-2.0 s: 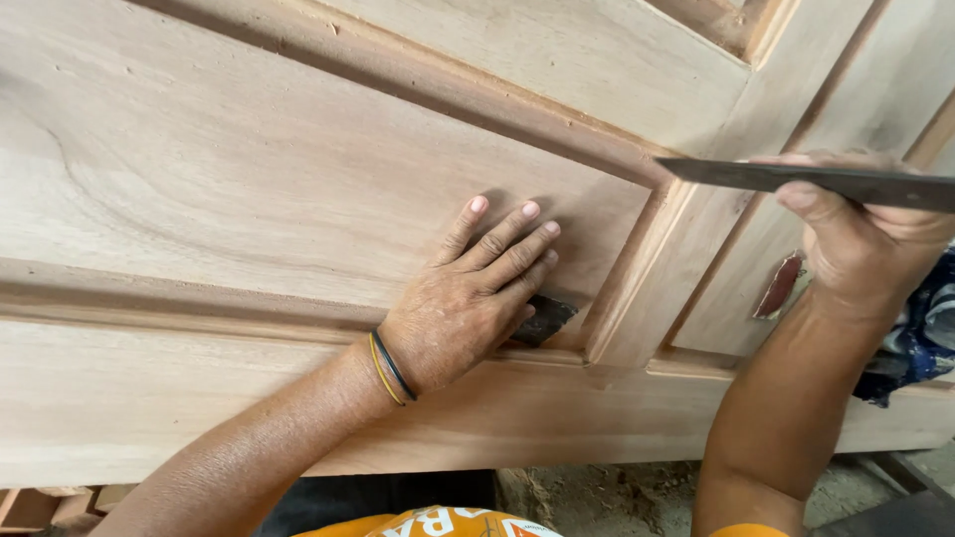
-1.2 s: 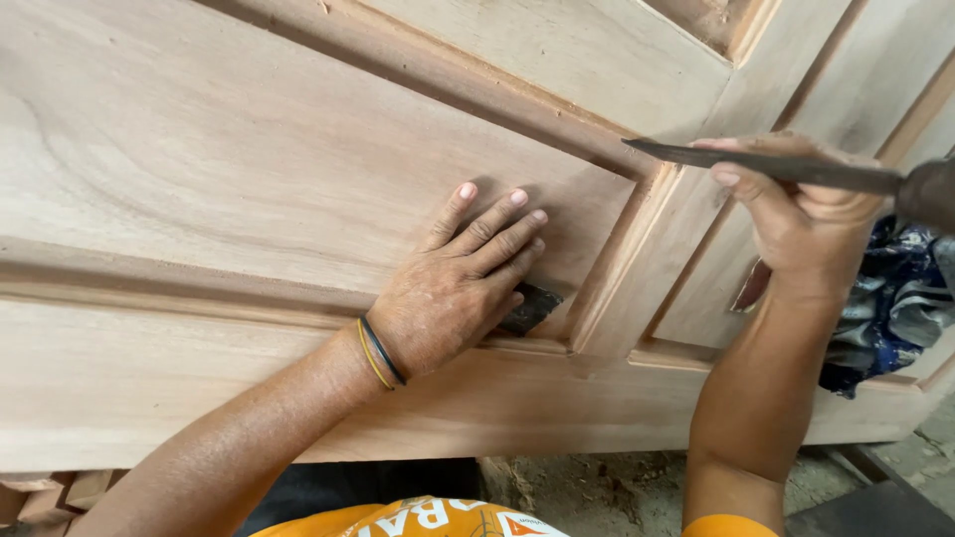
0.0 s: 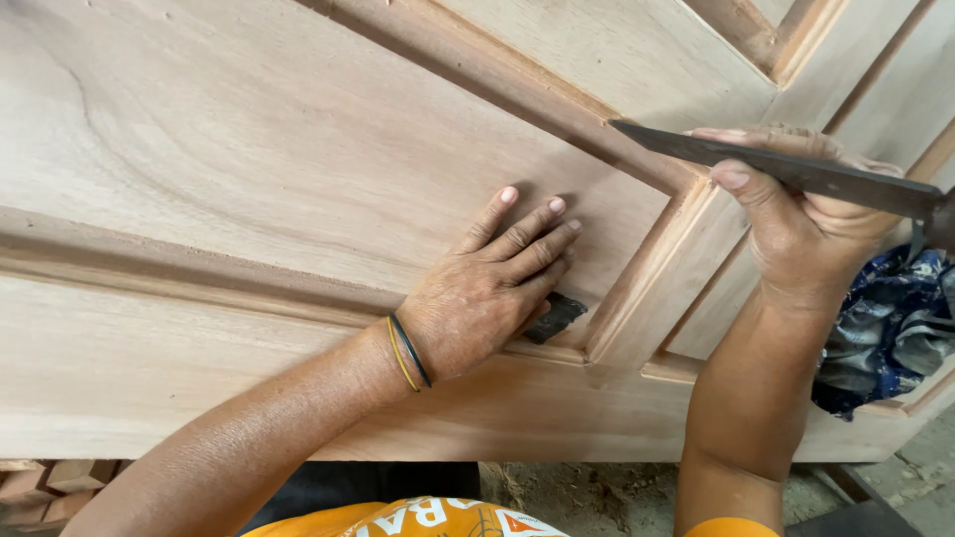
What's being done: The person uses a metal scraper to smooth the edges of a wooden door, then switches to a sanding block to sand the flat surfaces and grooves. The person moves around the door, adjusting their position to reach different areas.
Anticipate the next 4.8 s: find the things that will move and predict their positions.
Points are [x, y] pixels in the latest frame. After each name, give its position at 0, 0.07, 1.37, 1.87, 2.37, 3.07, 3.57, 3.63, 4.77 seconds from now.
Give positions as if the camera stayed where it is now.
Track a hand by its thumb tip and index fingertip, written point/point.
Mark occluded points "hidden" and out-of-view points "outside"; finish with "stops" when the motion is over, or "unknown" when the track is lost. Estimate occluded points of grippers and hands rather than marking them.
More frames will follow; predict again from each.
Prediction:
dark metal scraper blade with handle: [813, 175] [805, 173] [780, 126] [731, 133] [741, 9] outside outside outside outside
left hand: [548, 288]/[571, 260] [546, 287]/[570, 260] [541, 301]/[563, 256] [543, 307]/[559, 266] [530, 327]/[538, 278] [432, 276]/[432, 228] [425, 277]/[429, 232] [425, 276]/[430, 232] [392, 281]/[389, 204]
right hand: [714, 153]/[733, 143] [710, 150]/[729, 139] [670, 111]/[708, 98] [621, 116]/[635, 94] [627, 16]/[685, 54] outside outside outside outside

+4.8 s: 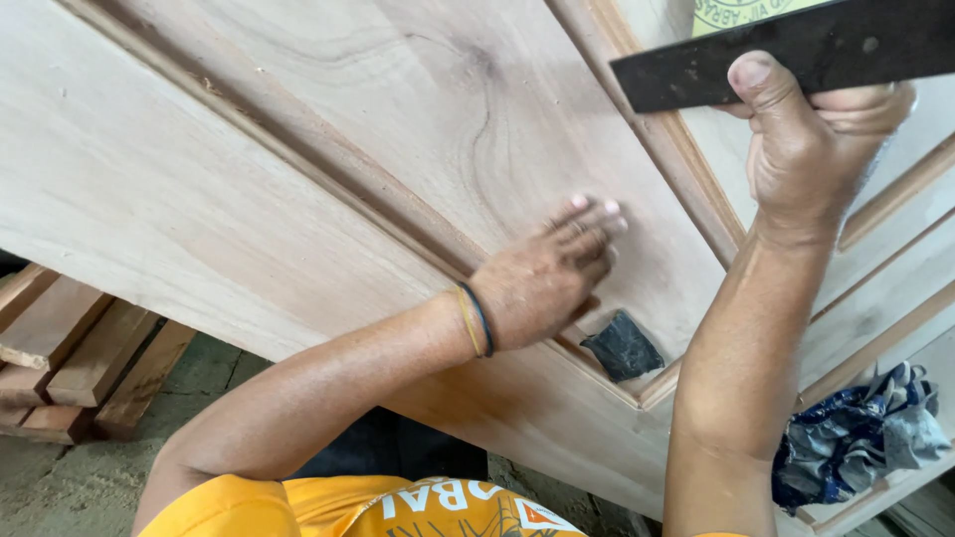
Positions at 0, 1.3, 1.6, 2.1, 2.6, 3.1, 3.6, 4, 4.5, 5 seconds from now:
dark metal scraper blade with handle: [828, 48] outside outside outside outside outside outside outside outside outside
left hand: [595, 308]/[614, 258] [443, 145]/[458, 65] [439, 139]/[458, 62] [440, 143]/[454, 60] [442, 145]/[455, 60] [441, 141]/[451, 56] outside outside outside outside
right hand: [736, 52]/[768, 86] outside outside outside outside outside outside outside outside outside

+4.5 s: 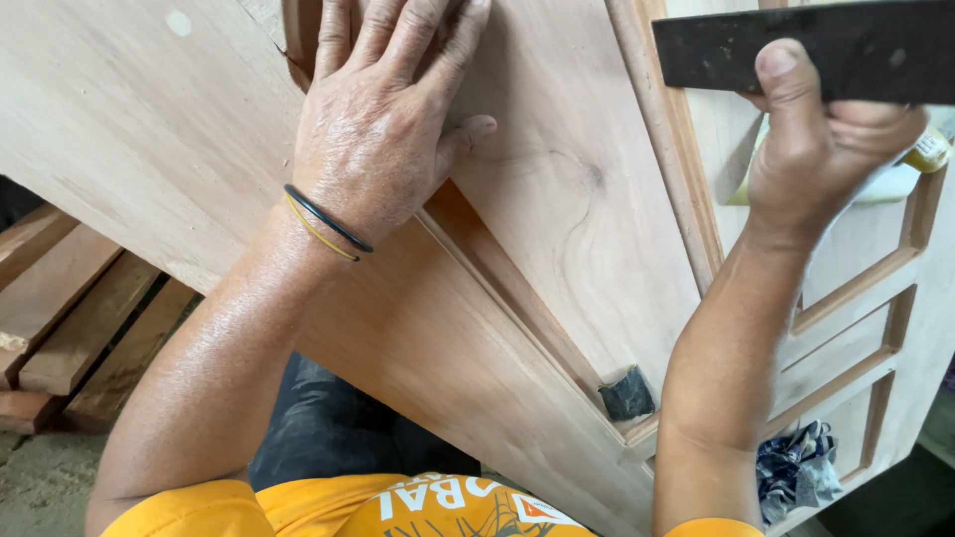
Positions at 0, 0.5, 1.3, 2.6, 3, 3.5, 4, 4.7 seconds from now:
dark metal scraper blade with handle: [851, 52] [799, 49] outside outside outside outside outside outside
left hand: [491, 127]/outside [486, 123]/[475, 3] [467, 118]/outside [456, 113]/outside [453, 100]/outside [461, 111]/outside [444, 87]/outside [460, 95]/outside
right hand: [783, 48]/[822, 122] [735, 32]/[746, 54] outside/[767, 10] outside/[714, 25] outside outside outside outside

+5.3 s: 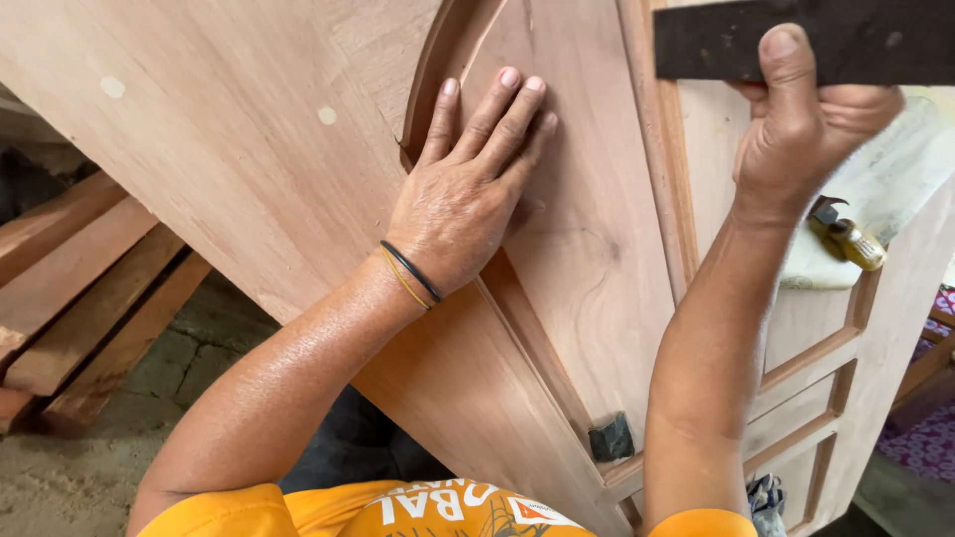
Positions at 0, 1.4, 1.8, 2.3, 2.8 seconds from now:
dark metal scraper blade with handle: [843, 40] [819, 10] [794, 7] outside outside
right hand: [780, 32]/[833, 45] outside/[792, 66] outside/[823, 1] outside/[826, 28] outside

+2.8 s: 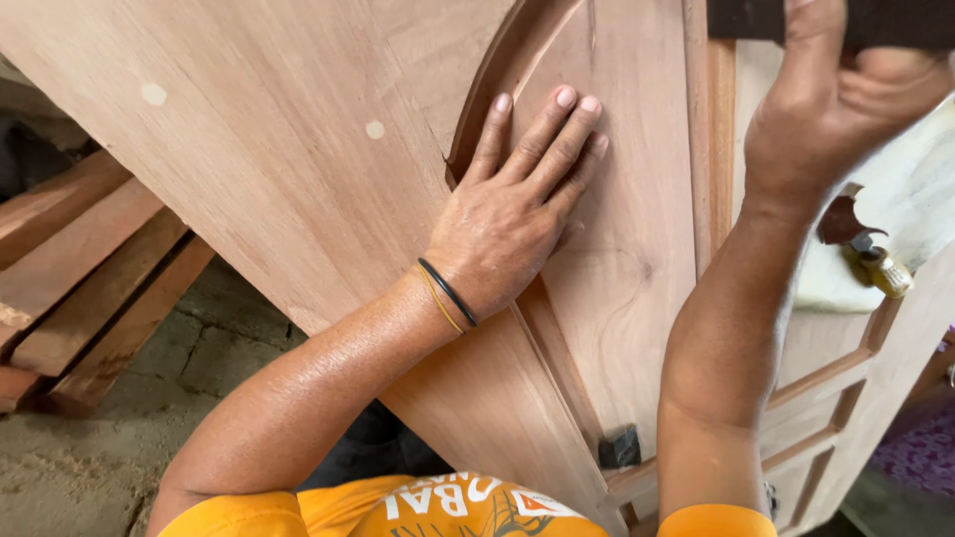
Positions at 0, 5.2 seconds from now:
left hand: [566, 216]/[606, 138] [735, 499]/[759, 474]

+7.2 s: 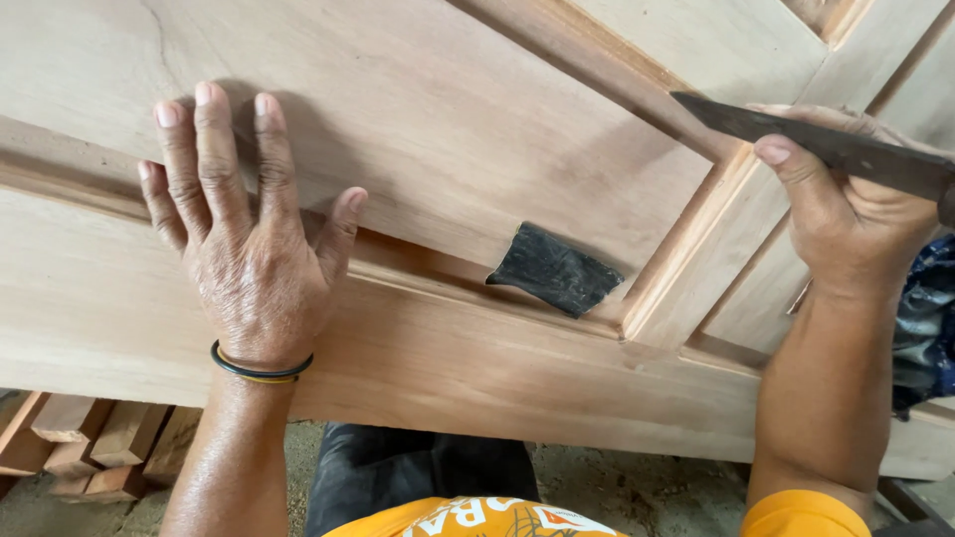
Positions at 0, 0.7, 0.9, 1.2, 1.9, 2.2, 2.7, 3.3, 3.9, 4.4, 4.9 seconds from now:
dark metal scraper blade with handle: [843, 151] [831, 141] [831, 141] [852, 113] [833, 86] [820, 88] [810, 83] [799, 78] [710, 64] [780, 67] [750, 60]
left hand: [361, 192]/[269, 101] [359, 196]/[268, 108] [362, 199]/[267, 105] [367, 204]/[270, 111] [366, 207]/[272, 112] [366, 208]/[272, 111] [367, 210]/[267, 115] [361, 208]/[267, 112] [361, 211]/[263, 116] [360, 207]/[263, 116] [376, 185]/[270, 80]
right hand: [765, 126]/[780, 119] [751, 115]/[762, 107] [753, 114]/[764, 106] [760, 104]/[777, 98] [768, 83]/[787, 68] [753, 82]/[777, 67] unknown

